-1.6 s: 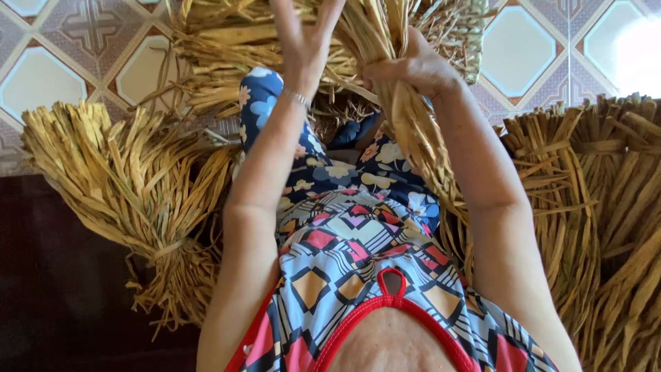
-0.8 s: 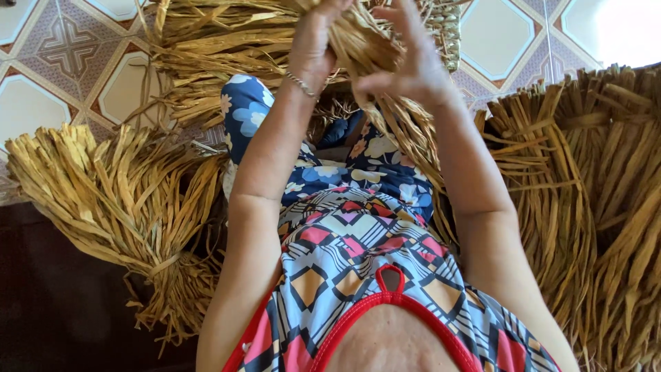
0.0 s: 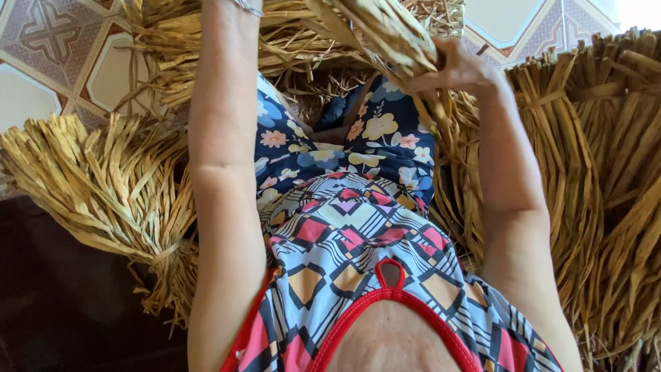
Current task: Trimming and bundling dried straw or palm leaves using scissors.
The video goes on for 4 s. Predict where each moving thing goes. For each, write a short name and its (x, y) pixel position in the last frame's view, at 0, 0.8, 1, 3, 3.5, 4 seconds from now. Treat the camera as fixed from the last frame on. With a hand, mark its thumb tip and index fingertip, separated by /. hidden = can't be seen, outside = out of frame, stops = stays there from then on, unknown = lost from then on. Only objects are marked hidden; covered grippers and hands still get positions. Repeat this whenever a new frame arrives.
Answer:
large bundle of dried leaves: (408, 50) (298, 96) (316, 90) (419, 17) (391, 13) (338, 6)
right hand: (414, 82)/(412, 61) (377, 36)/(358, 31) (377, 17)/(375, 26) (482, 70)/(493, 66) unknown

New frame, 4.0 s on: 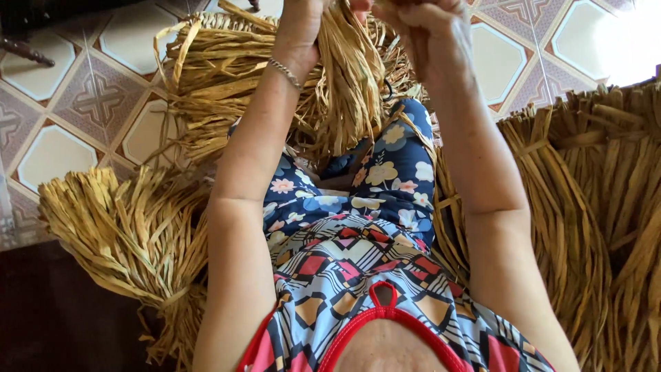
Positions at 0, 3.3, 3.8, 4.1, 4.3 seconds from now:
large bundle of dried leaves: (346, 62) hidden hidden hidden (519, 258)
right hand: (409, 7)/outside (549, 181)/(552, 175) unknown

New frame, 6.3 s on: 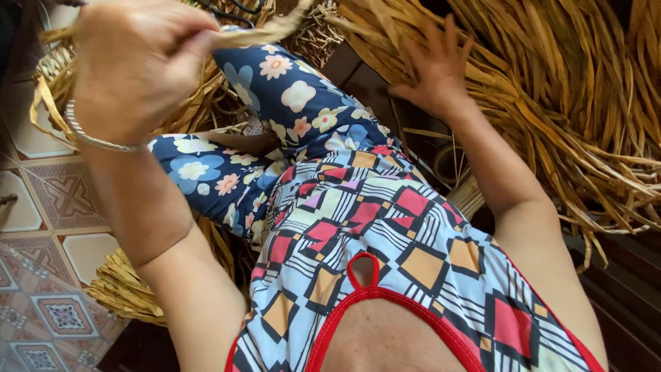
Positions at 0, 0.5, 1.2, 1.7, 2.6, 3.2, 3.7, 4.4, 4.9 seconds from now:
large bundle of dried leaves: (491, 93) (467, 91) (529, 74) (520, 47) (485, 47) (458, 27) (454, 43) (444, 63) (444, 63)
black scissors: (229, 10) (229, 10) (229, 10) (229, 10) (229, 10) (229, 10) (229, 10) outside outside
single dried leaf strip: (263, 34) (401, 28) outside hidden hidden hidden hidden hidden hidden
small bunch of dried leaf strips: hidden hidden hidden hidden hidden hidden hidden outside (23, 37)
left hand: (205, 34)/(206, 33) (328, 18)/(309, 4) outside outside unknown
right hand: (396, 87)/(410, 27) (502, 33)/(495, 19) (447, 56)/(460, 3) (423, 35)/outside (406, 32)/outside (390, 7)/outside (385, 2)/outside outside outside

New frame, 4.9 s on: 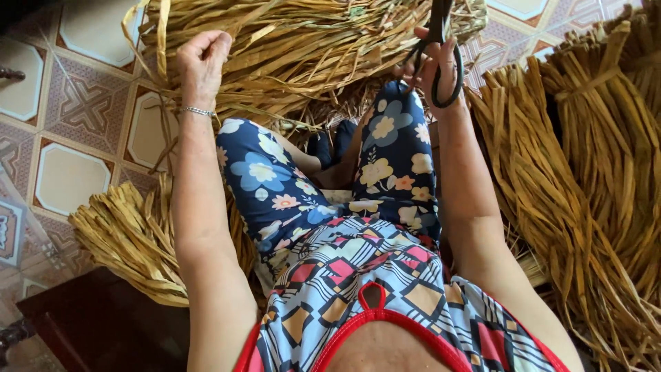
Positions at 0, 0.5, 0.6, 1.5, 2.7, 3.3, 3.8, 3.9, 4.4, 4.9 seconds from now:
black scissors: (437, 36) (424, 47) (428, 49) (442, 80) (372, 69) (386, 94) (456, 104) (449, 107) (424, 109) (375, 103)
small bunch of dried leaf strips: (236, 29) (274, 51) (274, 51) hidden (257, 67) (345, 69) (329, 59) (326, 57) (313, 48) (317, 62)
left hand: (227, 38)/(228, 37) (270, 60)/(268, 58) (276, 66)/(274, 60) (334, 24)/(326, 28) (273, 70)/(278, 73) (352, 76)/(359, 71) unknown
right hand: (441, 47)/(424, 31) (441, 44)/(411, 38) (439, 44)/(414, 44) (449, 82)/(425, 80) (389, 56)/(358, 69) (369, 114)/(387, 93) (469, 114)/(442, 92) (461, 115)/(433, 97) (430, 122)/(410, 112) (373, 123)/(370, 110)

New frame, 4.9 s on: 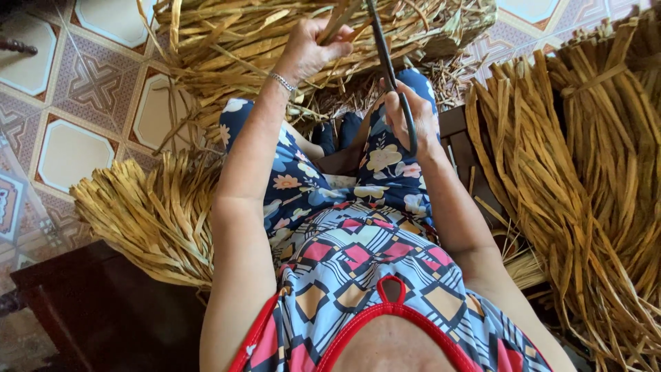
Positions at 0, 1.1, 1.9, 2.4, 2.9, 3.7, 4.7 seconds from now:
black scissors: (388, 74) (448, 81) (377, 89) (393, 79) (447, 76) (446, 83) (406, 54)
small bunch of dried leaf strips: (333, 28) hidden (296, 24) (307, 44) (305, 53) (320, 27) (281, 41)
left hand: (351, 45)/(348, 37) (345, 19)/(343, 30) (317, 16)/(316, 32) (324, 56)/(327, 58) (334, 20)/(329, 37) (338, 32)/(329, 31) (300, 49)/(304, 37)
right hand: (388, 90)/(383, 81) (463, 86)/(430, 75) (401, 87)/(363, 95) (399, 86)/(379, 80) (459, 81)/(430, 71) (459, 89)/(430, 83) (424, 42)/(389, 54)

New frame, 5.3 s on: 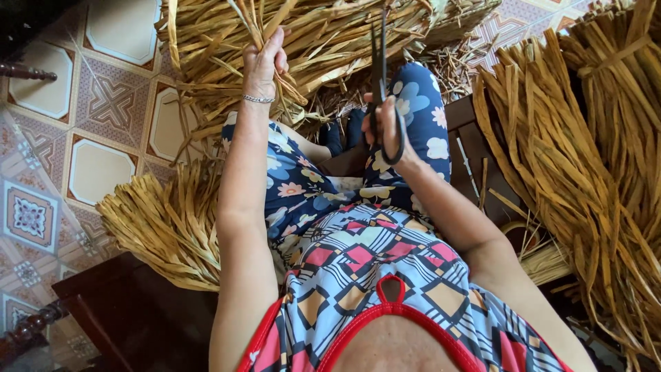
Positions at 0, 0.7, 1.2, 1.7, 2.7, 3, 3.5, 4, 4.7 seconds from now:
black scissors: (380, 91) (397, 70) (406, 85) (412, 82) (346, 64) (345, 50) (377, 92) (358, 97) (351, 81)
small bunch of dried leaf strips: (263, 43) (262, 51) (338, 47) (313, 40) (260, 41) (264, 45) (273, 43) (258, 48) (251, 58)
left hand: (280, 32)/(288, 38) (276, 41)/(286, 51) (342, 49)/(340, 41) (321, 42)/(318, 46) (281, 36)/(279, 34) (287, 43)/(284, 41) (298, 54)/(284, 47) (282, 45)/(280, 53) (271, 49)/(271, 56)
right hand: (394, 100)/(366, 97) (412, 62)/(380, 71) (422, 78)/(387, 90) (425, 83)/(392, 90) (349, 58)/(339, 71) (348, 48)/(333, 58) (389, 85)/(362, 96) (373, 91)/(345, 104) (366, 72)/(336, 92)

